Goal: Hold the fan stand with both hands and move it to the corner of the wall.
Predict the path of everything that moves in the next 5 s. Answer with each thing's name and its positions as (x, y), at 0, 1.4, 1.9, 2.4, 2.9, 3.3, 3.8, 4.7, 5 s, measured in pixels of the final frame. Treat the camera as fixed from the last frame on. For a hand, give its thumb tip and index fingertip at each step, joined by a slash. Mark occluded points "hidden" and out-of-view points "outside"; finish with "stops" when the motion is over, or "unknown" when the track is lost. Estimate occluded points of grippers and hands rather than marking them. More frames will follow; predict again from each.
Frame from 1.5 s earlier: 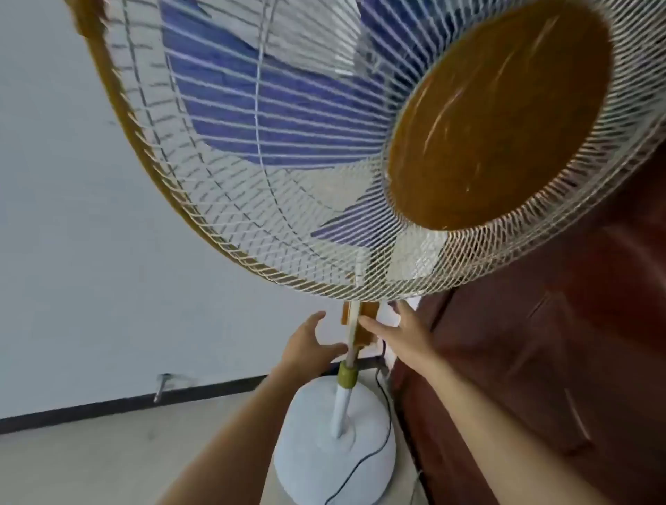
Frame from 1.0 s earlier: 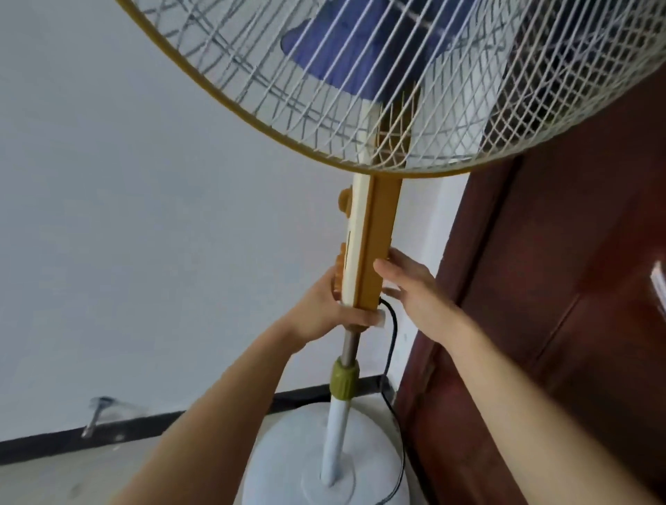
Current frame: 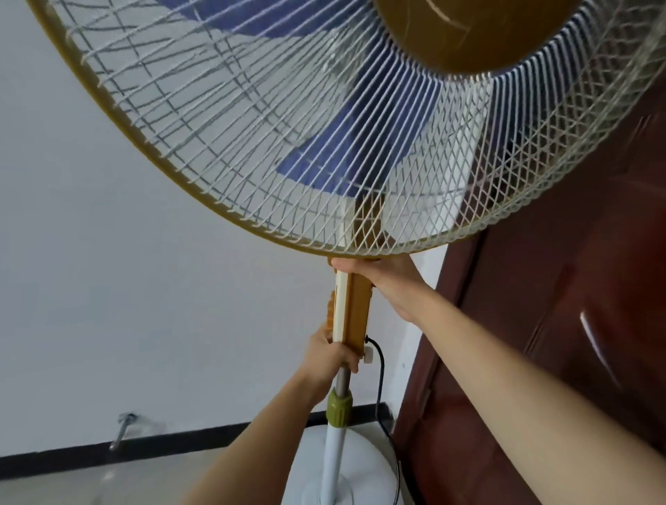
left hand: (358, 368)/(357, 339) outside unknown

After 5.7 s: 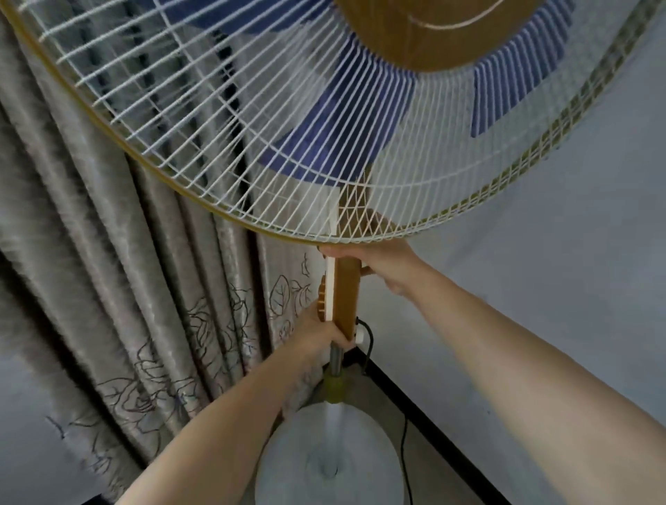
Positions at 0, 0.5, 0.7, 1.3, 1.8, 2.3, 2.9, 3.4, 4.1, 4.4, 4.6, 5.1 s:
pedestal fan with blue blades: (344, 262) (322, 255) (324, 253) (333, 249) (329, 247) (336, 252) (335, 248) (327, 248) (332, 247) stops
black power cord: (405, 429) (381, 410) (383, 406) (374, 382) (367, 378) (387, 407) (383, 401) (390, 409) (379, 398) (365, 385) (365, 386) (398, 418)
left hand: (356, 349)/(348, 315) (331, 342)/(333, 312) (333, 338)/(335, 310) (350, 310)/(339, 285) (338, 311)/(341, 281) (345, 307)/(339, 273) (343, 303)/(338, 274) (339, 304)/(329, 295) (349, 303)/(320, 286) (353, 303)/(336, 276) (353, 299)/(334, 279) (353, 318)/(325, 292)
right hand: (319, 251)/(335, 221) (292, 245)/(309, 219) (296, 244)/(306, 229) (323, 214)/(325, 217) (316, 224)/(327, 230) (378, 188)/(372, 145) (386, 191)/(378, 143) (305, 241)/(328, 201) (297, 234)/(310, 221) (305, 235)/(315, 226) (299, 229)/(307, 216) (341, 243)/(343, 234)

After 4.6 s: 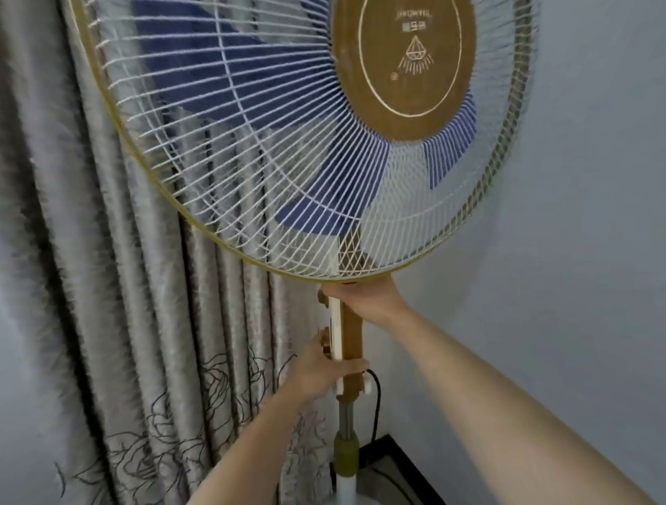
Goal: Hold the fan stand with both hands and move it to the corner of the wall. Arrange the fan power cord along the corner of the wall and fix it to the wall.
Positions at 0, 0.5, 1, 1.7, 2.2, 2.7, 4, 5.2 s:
pedestal fan with blue blades: (347, 300) (346, 301) (344, 338) stops
black power cord: (375, 469) outside outside (485, 464) (510, 345) (453, 391) (457, 339) (453, 344)
left hand: (369, 364)/(351, 341) (368, 386)/(341, 355) (357, 446)/(357, 427) (400, 410)/(409, 411) (419, 379)/(423, 380) (411, 382)/(420, 386) (442, 370)/(451, 372) (445, 364)/(440, 354)
right hand: (314, 284)/(324, 273) (354, 300)/(359, 292) (413, 460)/(403, 459) (479, 457)/(479, 474) (506, 342)/(518, 363) (457, 390)/(461, 412) (464, 341)/(465, 348) (456, 345)/(467, 352)

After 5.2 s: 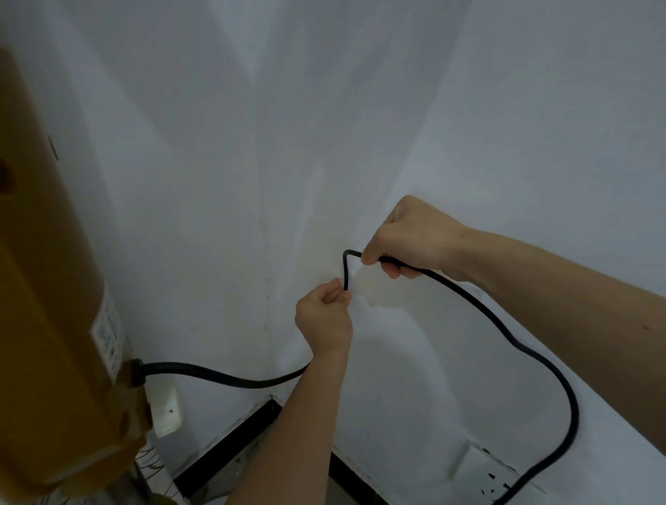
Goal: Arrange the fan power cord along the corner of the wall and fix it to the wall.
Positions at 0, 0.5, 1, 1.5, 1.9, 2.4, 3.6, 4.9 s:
black power cord: (364, 255) (359, 260) (349, 259) (344, 246) (340, 236) (349, 229) (419, 272) (442, 270)
left hand: (347, 293)/(339, 280) (342, 290)/(339, 280) (339, 287)/(341, 286) (346, 265)/(341, 260) (346, 267)/(340, 268) (345, 263)/(342, 266) (342, 266)/(336, 261) (473, 279)/(470, 288)
right hand: (369, 256)/(393, 264) (363, 262)/(386, 275) (351, 260)/(378, 273) (353, 244)/(377, 245) (349, 230)/(366, 231) (365, 223)/(375, 227) (489, 322)/(489, 346) (526, 315)/(515, 321)

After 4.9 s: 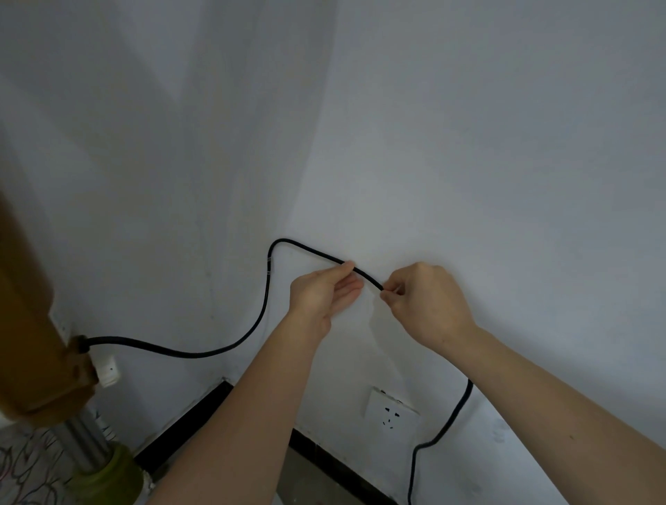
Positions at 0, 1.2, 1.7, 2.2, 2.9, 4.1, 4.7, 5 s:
black power cord: (333, 258) (330, 258) (334, 260) (334, 260) (331, 267) (329, 266) (323, 264) (319, 262)
left hand: (356, 264)/(356, 271) (350, 260)/(346, 270) (363, 275)/(351, 271) (362, 276)/(347, 271) (349, 281)/(359, 271) (354, 270)/(353, 279) stops
right hand: (386, 287)/(382, 292) (398, 296)/(393, 304) (408, 294)/(403, 302) (408, 297)/(403, 301) (383, 297)/(379, 301) (379, 295)/(376, 290) (371, 279)/(379, 276) (378, 270)/(381, 265)

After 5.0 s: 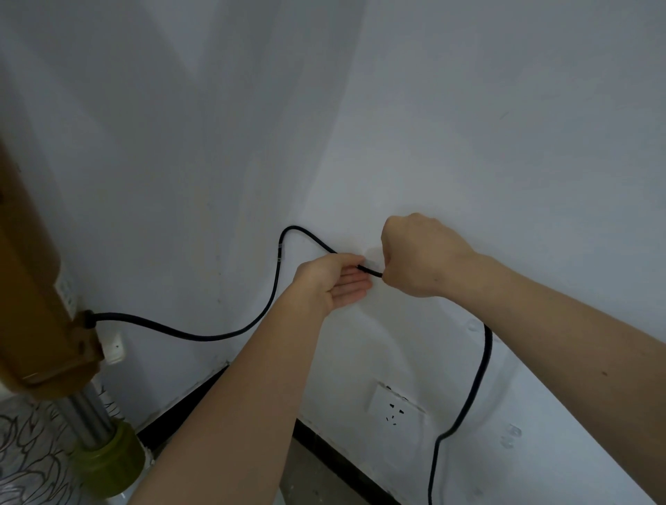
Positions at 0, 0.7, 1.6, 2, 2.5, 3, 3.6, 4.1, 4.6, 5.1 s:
black power cord: (333, 251) (343, 256) (346, 256) (356, 260) (389, 278) (408, 289) (410, 295) stops
left hand: (367, 263)/(366, 271) (379, 262)/(376, 277) (379, 268)/(375, 270) (378, 267)/(375, 268) (378, 264)/(375, 268) (459, 307)/(467, 328) (477, 317)/(468, 341) (487, 321)/(477, 341) (483, 325)/(480, 337) (482, 324)/(480, 334)
right hand: (394, 263)/(399, 258) (407, 248)/(405, 247) (445, 291)/(434, 287) (462, 328)/(470, 347) (515, 377)/(500, 395) (516, 374)/(524, 410) (501, 385)/(518, 417) (530, 376)/(556, 379) (531, 347)/(558, 348) (522, 344)/(552, 351)

